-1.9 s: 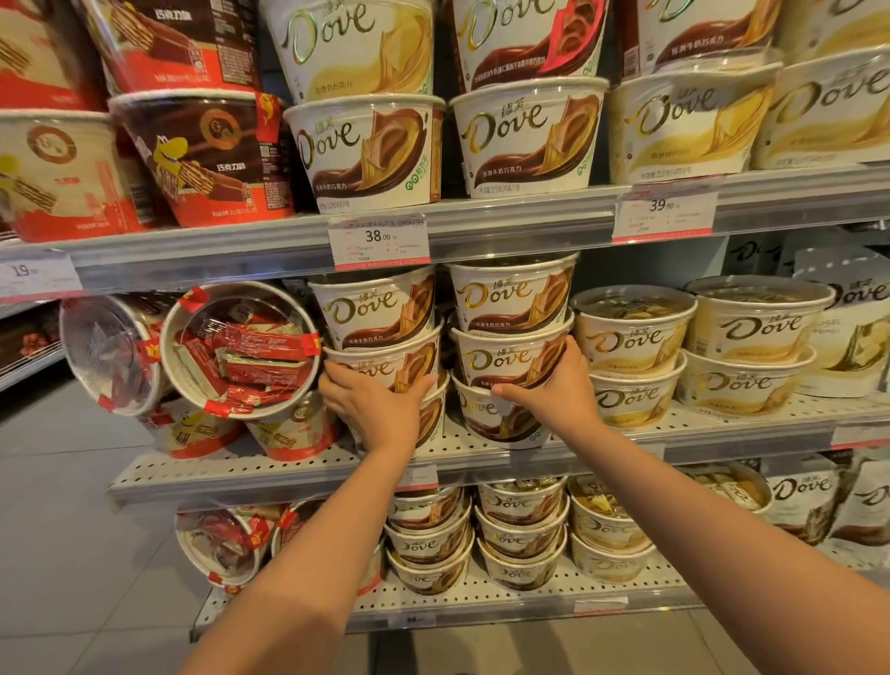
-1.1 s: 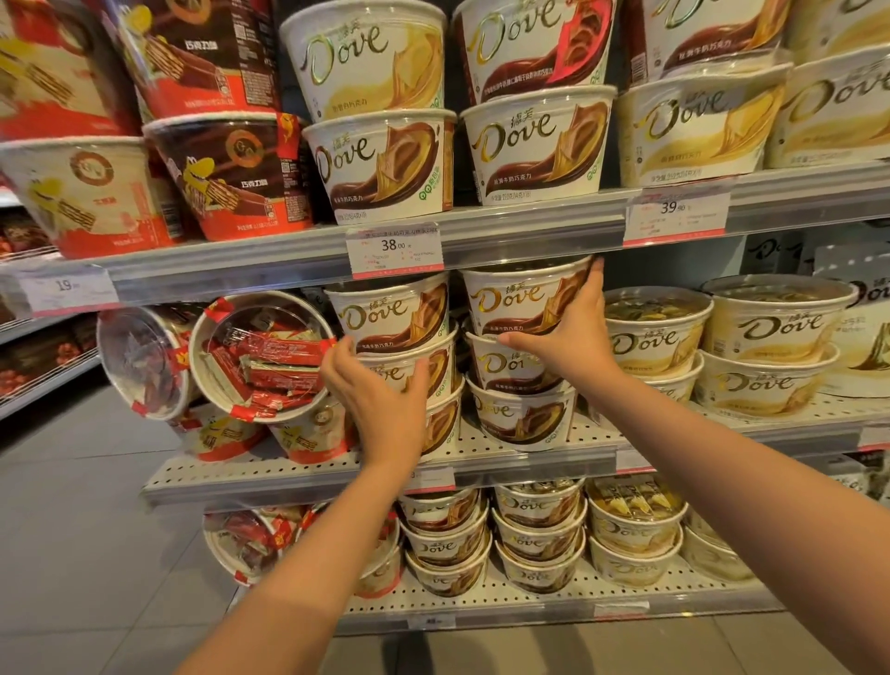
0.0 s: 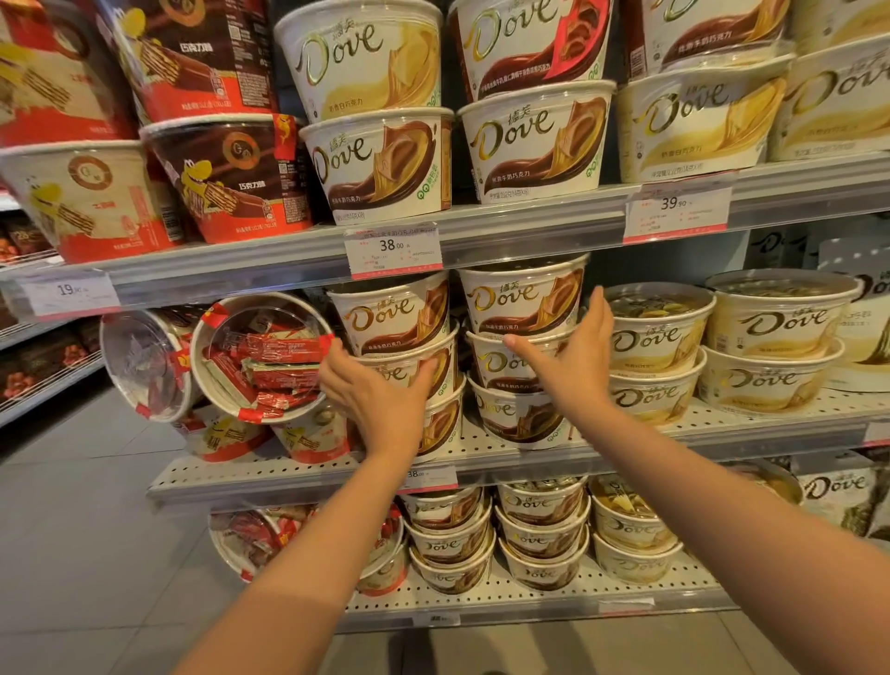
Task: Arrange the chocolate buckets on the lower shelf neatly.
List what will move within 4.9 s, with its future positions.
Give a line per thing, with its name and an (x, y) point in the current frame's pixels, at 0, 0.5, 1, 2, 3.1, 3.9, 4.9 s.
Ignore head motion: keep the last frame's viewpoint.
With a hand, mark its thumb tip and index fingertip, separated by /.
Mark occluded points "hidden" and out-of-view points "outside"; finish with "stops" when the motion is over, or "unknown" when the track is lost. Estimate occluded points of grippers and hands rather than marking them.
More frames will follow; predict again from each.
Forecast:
cream and red wafer tub: (153, 365) (153, 365) (153, 365) (153, 365) (162, 362) (161, 362) (191, 360)
cream and red wafer tub: (264, 356) (264, 356) (264, 356) (264, 356) (273, 356) (268, 358) (289, 353)
left hand: (435, 360)/(338, 340) (441, 381)/(357, 379) (434, 381)/(346, 369) (431, 389)/(348, 366) (173, 374)/(114, 361) (145, 334)/(136, 341) (220, 392)/(146, 369)
right hand: (504, 338)/(597, 284) (498, 394)/(586, 339) (496, 377)/(586, 323) (506, 375)/(580, 344) (262, 398)/(338, 342) (279, 324)/(315, 314) (240, 389)/(327, 344)

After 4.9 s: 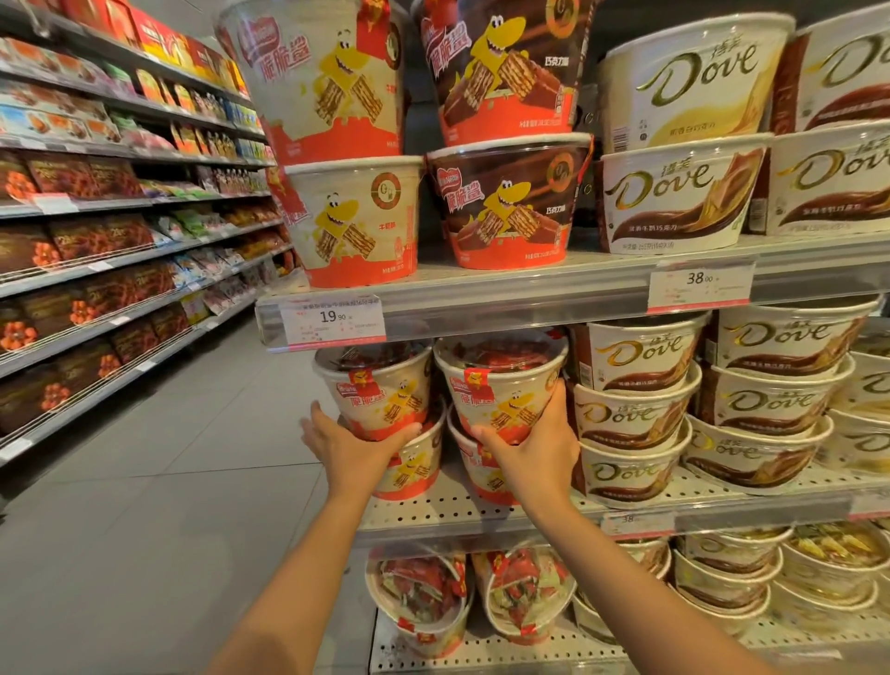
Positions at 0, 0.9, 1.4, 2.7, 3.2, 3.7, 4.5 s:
cream and red wafer tub: (377, 388) (368, 394) (369, 396) (358, 386) stops
left hand: (416, 426)/(324, 398) (405, 444)/(332, 404) (404, 444)/(323, 391) (411, 520)/(328, 496) (427, 587)/(341, 572) (411, 597)/(381, 573) (391, 573)/(385, 560)
right hand: (468, 426)/(547, 376) (479, 438)/(536, 375) (483, 437)/(543, 371) (547, 521)/(560, 498) (534, 605)/(570, 554) (539, 595)/(558, 558) (546, 544)/(546, 559)

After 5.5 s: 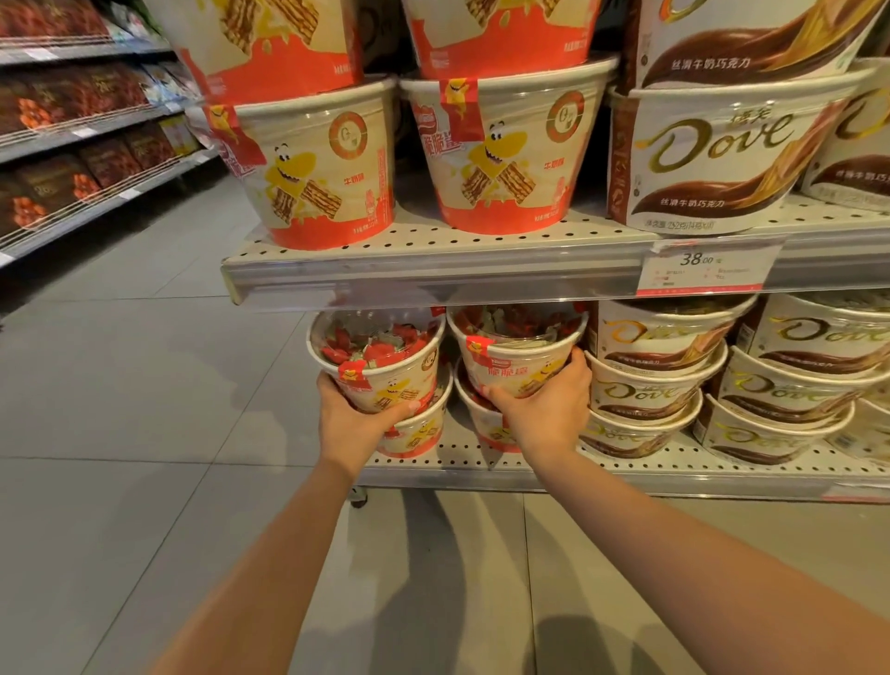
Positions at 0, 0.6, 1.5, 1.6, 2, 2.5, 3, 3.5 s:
left hand: (415, 406)/(355, 365) (408, 399)/(345, 352) (418, 399)/(357, 355) (418, 398)/(354, 356) (410, 409)/(346, 364) (364, 414)/(346, 407) (388, 411)/(328, 365) (411, 399)/(348, 363)
right hand: (485, 384)/(572, 343) (489, 391)/(564, 345) (481, 403)/(551, 348) (484, 401)/(553, 348) (502, 406)/(560, 356) (547, 404)/(558, 402) (535, 412)/(574, 389) (495, 397)/(572, 349)

